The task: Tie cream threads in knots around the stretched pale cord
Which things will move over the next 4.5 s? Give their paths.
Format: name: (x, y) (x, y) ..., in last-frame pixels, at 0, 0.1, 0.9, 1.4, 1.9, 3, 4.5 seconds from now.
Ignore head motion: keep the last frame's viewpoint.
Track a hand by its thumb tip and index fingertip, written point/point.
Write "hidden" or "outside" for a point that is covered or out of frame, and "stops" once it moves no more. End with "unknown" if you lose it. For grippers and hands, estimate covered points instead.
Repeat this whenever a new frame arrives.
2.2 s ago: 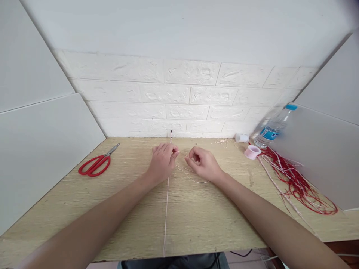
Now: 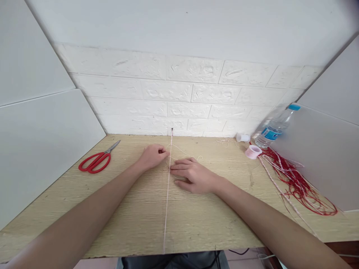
cream thread: (177, 152) (177, 152) (176, 152) (172, 153) (166, 155) (168, 153) (168, 152)
left hand: (169, 153)/(165, 158) (169, 152)/(164, 158) (171, 155)/(166, 157) (167, 147)/(167, 152) (149, 132)/(147, 135) (163, 159)/(160, 160) (158, 146)/(158, 145)
right hand: (178, 184)/(169, 175) (178, 182)/(169, 172) (178, 179)/(170, 165) (179, 181)/(171, 164) unknown

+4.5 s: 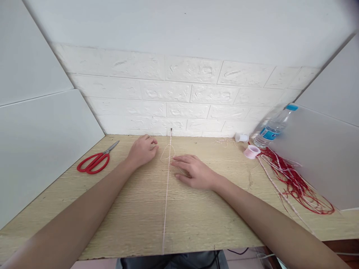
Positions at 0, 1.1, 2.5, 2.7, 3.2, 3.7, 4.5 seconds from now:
left hand: (157, 146)/(157, 146) (163, 152)/(160, 154) (163, 156)/(162, 157) (160, 157)/(161, 157) (160, 156)/(160, 156) (163, 156)/(160, 160) (163, 157)/(159, 162)
right hand: (179, 177)/(171, 164) (187, 161)/(187, 163) (184, 166)/(180, 166) (185, 164)/(180, 164) (184, 164)/(180, 159) (184, 164)/(181, 160) (184, 164)/(184, 166)

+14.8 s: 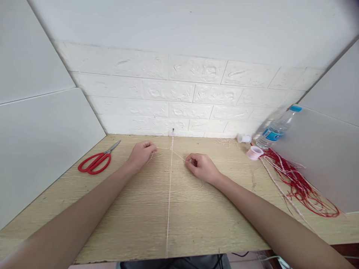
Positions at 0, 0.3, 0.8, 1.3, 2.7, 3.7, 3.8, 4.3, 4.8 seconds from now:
left hand: (156, 149)/(154, 153) (157, 146)/(158, 149) (158, 147)/(158, 149) (160, 147)/(160, 148) (166, 149)/(168, 143) (171, 147)/(171, 149) (171, 148)/(170, 151) (170, 148)/(168, 154) (169, 149)/(167, 154)
right hand: (188, 163)/(187, 165) (188, 162)/(187, 164) (189, 163)/(188, 166) (194, 161)/(196, 165) (181, 154)/(181, 139) (176, 148)/(176, 150) (175, 148)/(177, 152) stops

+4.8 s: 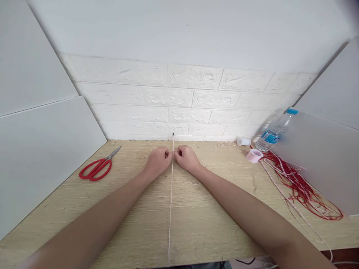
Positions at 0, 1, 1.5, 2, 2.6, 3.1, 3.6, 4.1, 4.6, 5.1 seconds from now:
cream thread: (173, 152) (177, 153) (177, 158) (177, 161) (179, 163) (182, 158) (182, 162) (185, 163) stops
left hand: (170, 154)/(168, 159) (170, 153)/(168, 158) (174, 157)/(168, 165) (177, 172)/(177, 176) (168, 160)/(171, 159) (163, 158)/(165, 158) (166, 161)/(167, 164) stops
right hand: (177, 153)/(179, 157) (186, 158)/(184, 157) (181, 161)/(178, 165) (179, 168)/(177, 167) (196, 168)/(189, 173) (206, 160)/(201, 161) (198, 159)/(202, 171) (210, 159)/(212, 161) (206, 152)/(207, 156) (213, 155)/(205, 146)

